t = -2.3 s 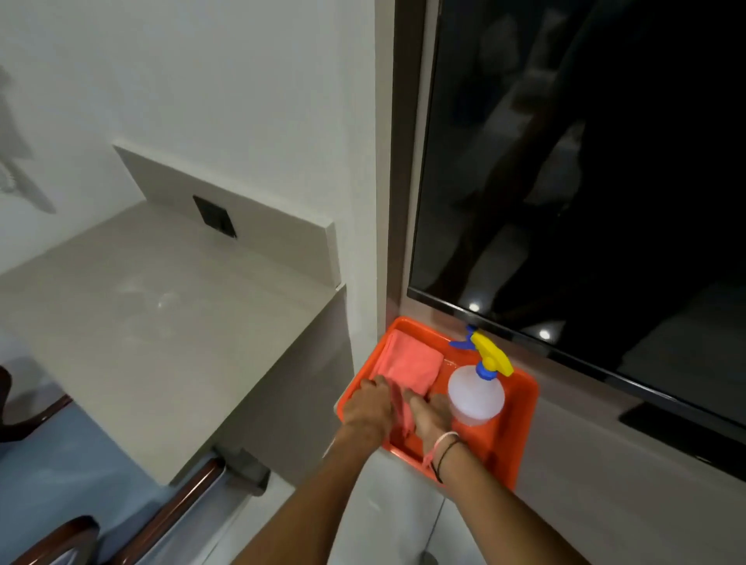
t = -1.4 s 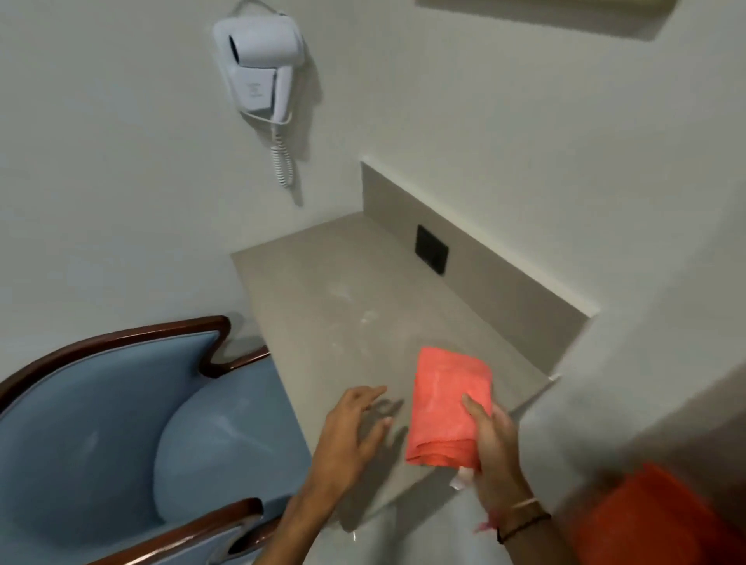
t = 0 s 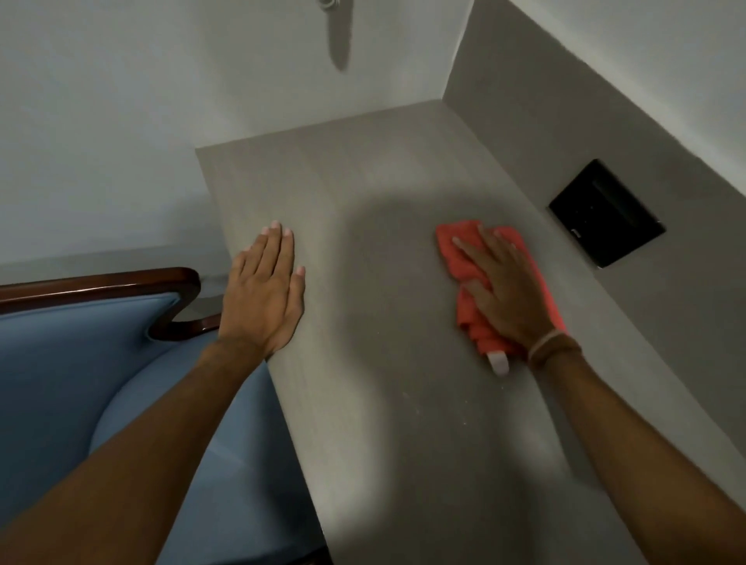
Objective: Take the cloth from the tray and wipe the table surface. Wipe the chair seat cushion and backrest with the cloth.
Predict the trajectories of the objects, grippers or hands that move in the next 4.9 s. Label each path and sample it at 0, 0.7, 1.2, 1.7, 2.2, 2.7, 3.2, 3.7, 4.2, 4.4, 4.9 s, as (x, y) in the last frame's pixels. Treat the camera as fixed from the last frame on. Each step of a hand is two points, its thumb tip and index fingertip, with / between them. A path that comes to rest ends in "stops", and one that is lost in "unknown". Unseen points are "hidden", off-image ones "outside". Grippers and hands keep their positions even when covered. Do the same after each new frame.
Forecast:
coral-red cleaning cloth: (498, 289) (575, 344) (453, 498) (443, 427) (665, 428) (445, 515) (413, 408) (388, 439) (331, 337) (279, 277) (242, 482)
left hand: (298, 271)/(284, 234) (312, 306)/(297, 267) (310, 302)/(296, 263) (309, 300)/(297, 263) (312, 301)/(299, 261) (313, 303)/(298, 260) (310, 303)/(299, 261) (301, 302)/(315, 291) (368, 375)/(373, 326) (316, 289)/(298, 252) (276, 483)/(155, 440)
right hand: (469, 279)/(460, 239) (563, 310)/(552, 285) (431, 482)/(407, 425) (413, 422)/(407, 356) (612, 404)/(633, 360) (344, 521)/(375, 447) (363, 386)/(383, 328) (373, 381)/(392, 336) (442, 327)/(445, 288) (441, 325)/(447, 286) (303, 422)/(286, 395)

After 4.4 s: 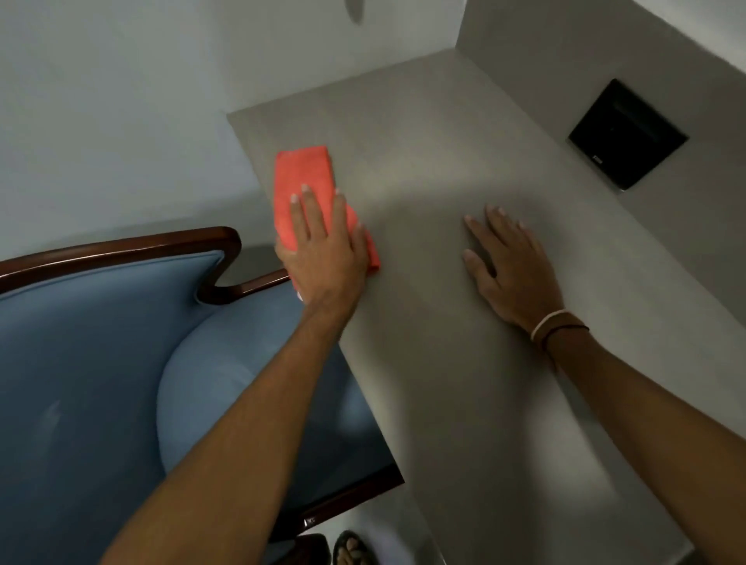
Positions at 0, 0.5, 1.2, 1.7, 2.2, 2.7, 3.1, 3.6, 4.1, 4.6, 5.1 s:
coral-red cleaning cloth: (318, 215) (318, 344) (296, 364) (275, 351) (310, 365) (316, 425) (203, 425) (232, 357) (224, 465) (225, 469) (209, 476)
left hand: (352, 226)/(333, 194) (342, 355)/(245, 317) (123, 263)/(92, 223) (160, 266)/(129, 231) (156, 269)/(131, 233) (156, 267)/(130, 235) (160, 269)/(131, 235) (154, 268)/(133, 236) (161, 299)/(134, 267) (254, 439)/(228, 431) (203, 451)/(177, 412)
right hand: (470, 252)/(473, 217) (358, 315)/(338, 305) (291, 365)/(307, 337) (253, 347)/(272, 314) (305, 360)/(315, 328) (303, 429)/(302, 399) (197, 445)/(180, 406) (218, 360)/(219, 324) (244, 434)/(238, 404) (282, 378)/(293, 347) (228, 394)/(248, 354)

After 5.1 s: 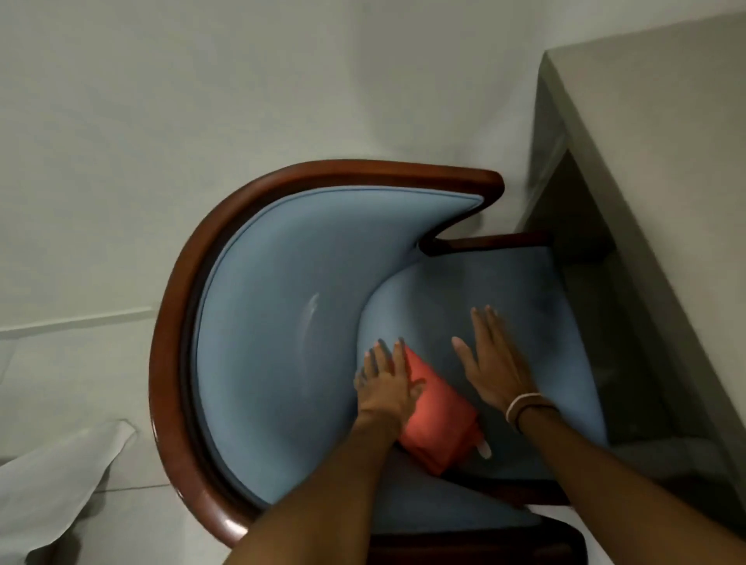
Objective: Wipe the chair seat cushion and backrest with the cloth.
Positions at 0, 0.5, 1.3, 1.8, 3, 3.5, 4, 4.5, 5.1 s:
coral-red cleaning cloth: (429, 410) (437, 412) (367, 320) (274, 318) (321, 326) (278, 328) (287, 336) (310, 411) (278, 426)
left hand: (417, 385)/(397, 340) (431, 404)/(421, 378) (252, 214)/(243, 170) (240, 243)/(232, 191) (248, 232)/(249, 191) (250, 230)/(246, 187) (248, 227)/(243, 184) (248, 228)/(242, 183) (265, 251)/(267, 222)
right hand: (458, 340)/(479, 309) (459, 371)/(481, 346) (402, 285)/(377, 295) (254, 304)/(300, 267) (347, 281)/(338, 285) (240, 319)/(297, 289) (284, 300)/(315, 283) (297, 364)/(311, 344) (367, 347)/(314, 344)

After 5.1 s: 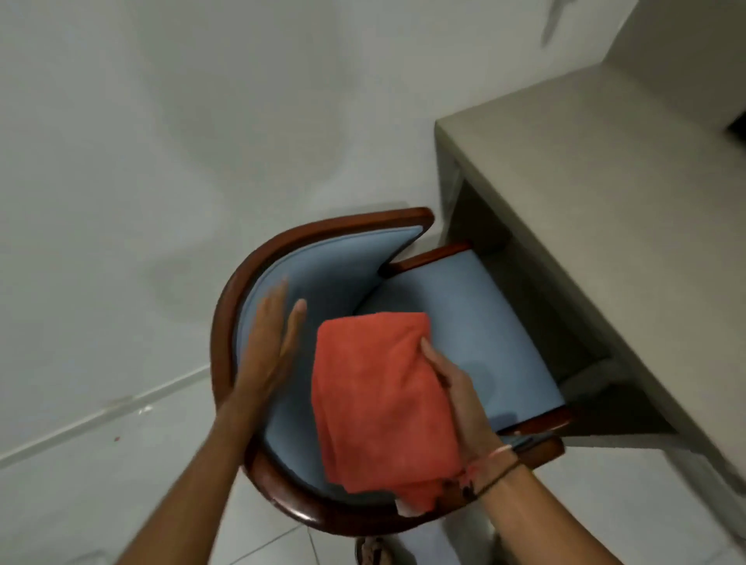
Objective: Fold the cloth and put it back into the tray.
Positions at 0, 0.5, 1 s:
coral-red cleaning cloth: (381, 404) outside outside
left hand: (302, 306)/(288, 285) outside outside
right hand: (408, 344)/(370, 356) outside outside

